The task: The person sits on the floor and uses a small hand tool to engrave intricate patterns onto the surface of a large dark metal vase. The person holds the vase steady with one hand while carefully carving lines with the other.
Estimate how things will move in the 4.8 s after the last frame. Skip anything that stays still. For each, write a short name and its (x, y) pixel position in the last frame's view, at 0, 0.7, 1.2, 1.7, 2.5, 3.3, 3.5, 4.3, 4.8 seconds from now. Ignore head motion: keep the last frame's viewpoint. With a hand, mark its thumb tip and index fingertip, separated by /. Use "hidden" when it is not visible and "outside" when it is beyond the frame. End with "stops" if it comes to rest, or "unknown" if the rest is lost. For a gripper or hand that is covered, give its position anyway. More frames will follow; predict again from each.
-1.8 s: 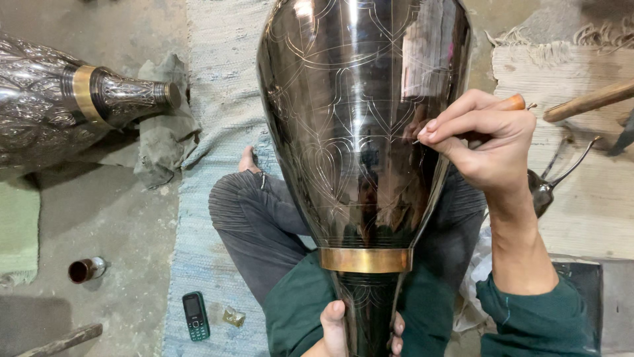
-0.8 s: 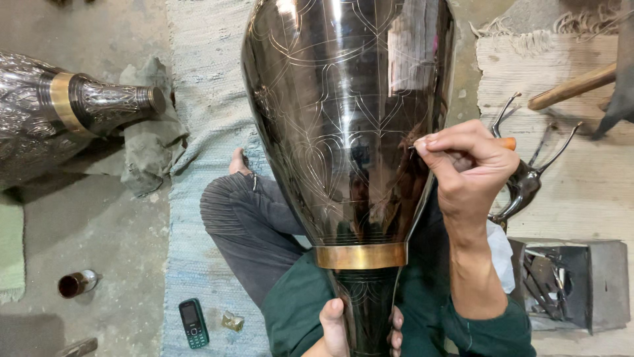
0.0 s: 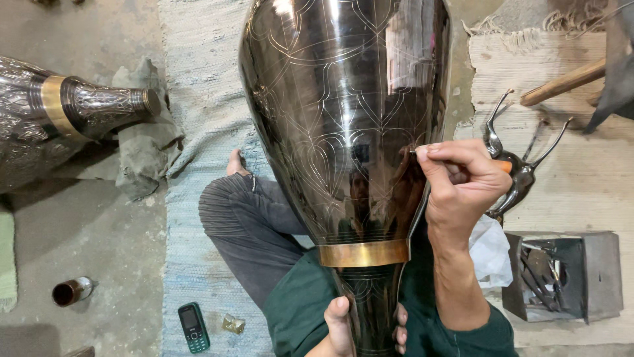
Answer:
orange-handled engraving tool: (487, 164) (477, 185) (472, 200) (467, 210) (470, 188) (464, 157) (464, 158) (458, 159) (455, 155)
left hand: (342, 295)/(396, 292) (340, 297)/(398, 300) (340, 295)/(399, 299) (342, 295)/(401, 307) (341, 294)/(399, 302) (345, 295)/(399, 288) (345, 296)/(399, 289) (345, 296)/(400, 293) (343, 296)/(401, 306)
right hand: (423, 148)/(432, 154) (412, 164)/(421, 171) (407, 174)/(413, 184) (399, 186)/(407, 194) (401, 178)/(411, 183) (397, 142)/(406, 138) (398, 145)/(407, 139) (388, 144)/(393, 144) (384, 147)/(390, 149)

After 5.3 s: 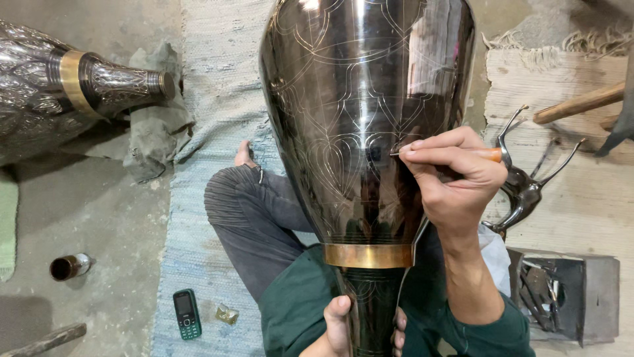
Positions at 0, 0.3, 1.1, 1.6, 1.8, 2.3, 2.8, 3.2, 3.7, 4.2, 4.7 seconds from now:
orange-handled engraving tool: (475, 155) (479, 156) (481, 151) (481, 157) (482, 161) (482, 165) (497, 109) (493, 104) (496, 110) (499, 126) (498, 142)
right hand: (404, 148)/(410, 148) (406, 148)/(412, 146) (407, 152)/(413, 151) (410, 162)/(415, 162) (411, 169)/(417, 171) (418, 177)/(421, 180) (420, 130)/(428, 127) (416, 126)/(425, 127) (419, 127)/(426, 133) (421, 132)/(428, 137) (423, 138)/(430, 146)

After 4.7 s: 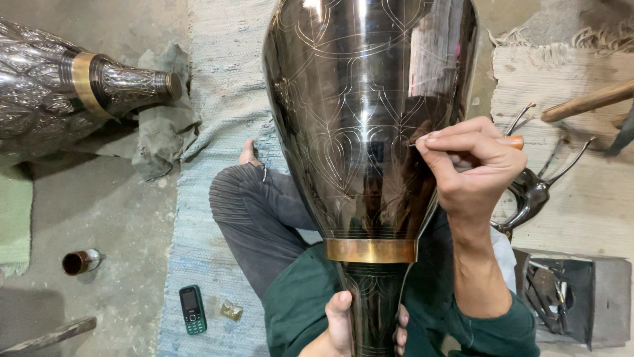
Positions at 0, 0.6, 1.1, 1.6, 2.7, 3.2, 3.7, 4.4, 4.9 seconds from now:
orange-handled engraving tool: (497, 143) (493, 162) (487, 185) (479, 200) (484, 164) (485, 163) (484, 160) (485, 151) (486, 151)
left hand: (343, 288)/(401, 300) (342, 288)/(400, 300) (343, 288)/(400, 303) (343, 288)/(399, 300) (344, 293)/(400, 306) (344, 293)/(401, 313) (344, 294)/(403, 314) (344, 289)/(400, 300) (343, 288)/(401, 303)
right hand: (421, 139)/(428, 146) (419, 151)/(428, 156) (411, 169)/(423, 175) (406, 182)/(416, 186) (416, 140)/(425, 141) (411, 142)/(420, 142) (408, 146)/(415, 147) (406, 149)/(413, 154) (408, 153)/(416, 157)

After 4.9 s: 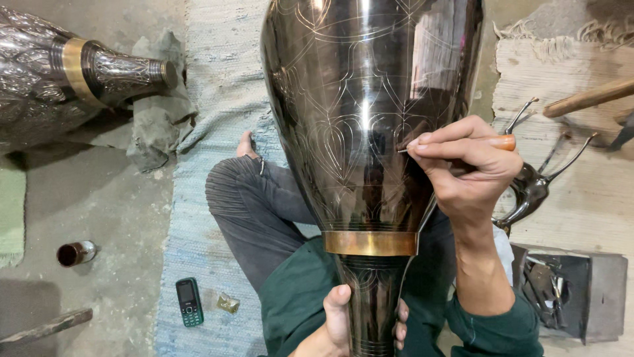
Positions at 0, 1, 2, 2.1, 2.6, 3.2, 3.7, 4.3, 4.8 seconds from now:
orange-handled engraving tool: (489, 144) (498, 114) (499, 109) (499, 111) (504, 127) (500, 148) (497, 161) (495, 171) (492, 177)
right hand: (410, 146)/(418, 150) (421, 124)/(430, 127) (419, 119)/(428, 125) (419, 120)/(428, 126) (425, 129)/(433, 133) (422, 138)/(431, 145) (421, 146)/(432, 151) (420, 151)/(430, 157) (417, 158)/(428, 165)

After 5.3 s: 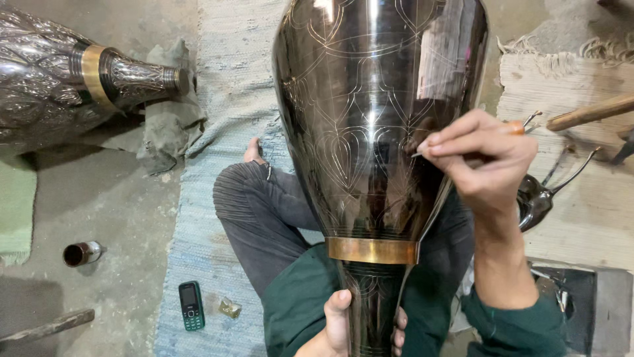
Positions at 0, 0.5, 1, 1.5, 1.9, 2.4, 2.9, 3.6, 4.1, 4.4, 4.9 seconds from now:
orange-handled engraving tool: (498, 133) (454, 65) (459, 63) (465, 62) (468, 67) (479, 72) (486, 75) (488, 84) (501, 85) (492, 150) (498, 172)
left hand: (345, 287)/(401, 294) (342, 288)/(397, 294) (344, 287)/(399, 292) (343, 289)/(397, 293) (341, 288)/(398, 291) (342, 286)/(399, 288) (343, 285)/(400, 291) (341, 283)/(397, 290) (338, 287)/(395, 287) (347, 286)/(402, 291) (361, 291)/(417, 302)
right hand: (426, 141)/(433, 147) (405, 119)/(402, 115) (408, 116)/(406, 116) (413, 117)/(410, 115) (413, 118)/(411, 115) (418, 114)/(416, 112) (420, 115)/(421, 115) (423, 118)/(426, 119) (437, 116)/(445, 118) (455, 134)/(468, 128) (451, 149)/(465, 148)

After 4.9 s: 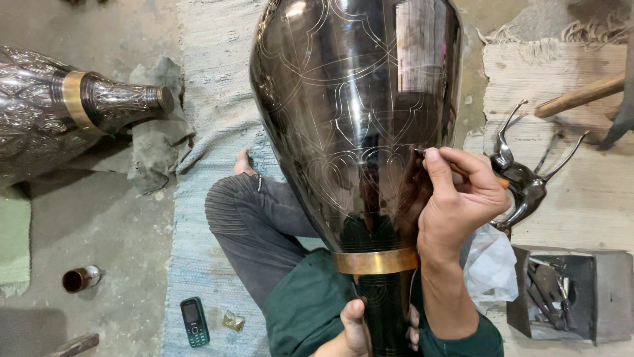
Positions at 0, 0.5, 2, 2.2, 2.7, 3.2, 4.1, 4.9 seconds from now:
orange-handled engraving tool: (477, 174) (476, 174) (478, 173) (477, 174) (476, 172) (473, 169) (456, 161) (451, 169)
left hand: (355, 299)/(413, 305) (355, 300)/(411, 303) (356, 301)/(412, 314) (355, 299)/(410, 312) (354, 301)/(409, 314) (355, 299)/(409, 313) (344, 294)/(399, 309) (347, 299)/(400, 306)
right hand: (430, 152)/(443, 151) (424, 152)/(437, 151) (413, 151)/(425, 149) (413, 151)/(424, 150) (409, 152)/(420, 151) (410, 153)/(418, 153) (389, 145)/(394, 143) (383, 147)/(388, 152)

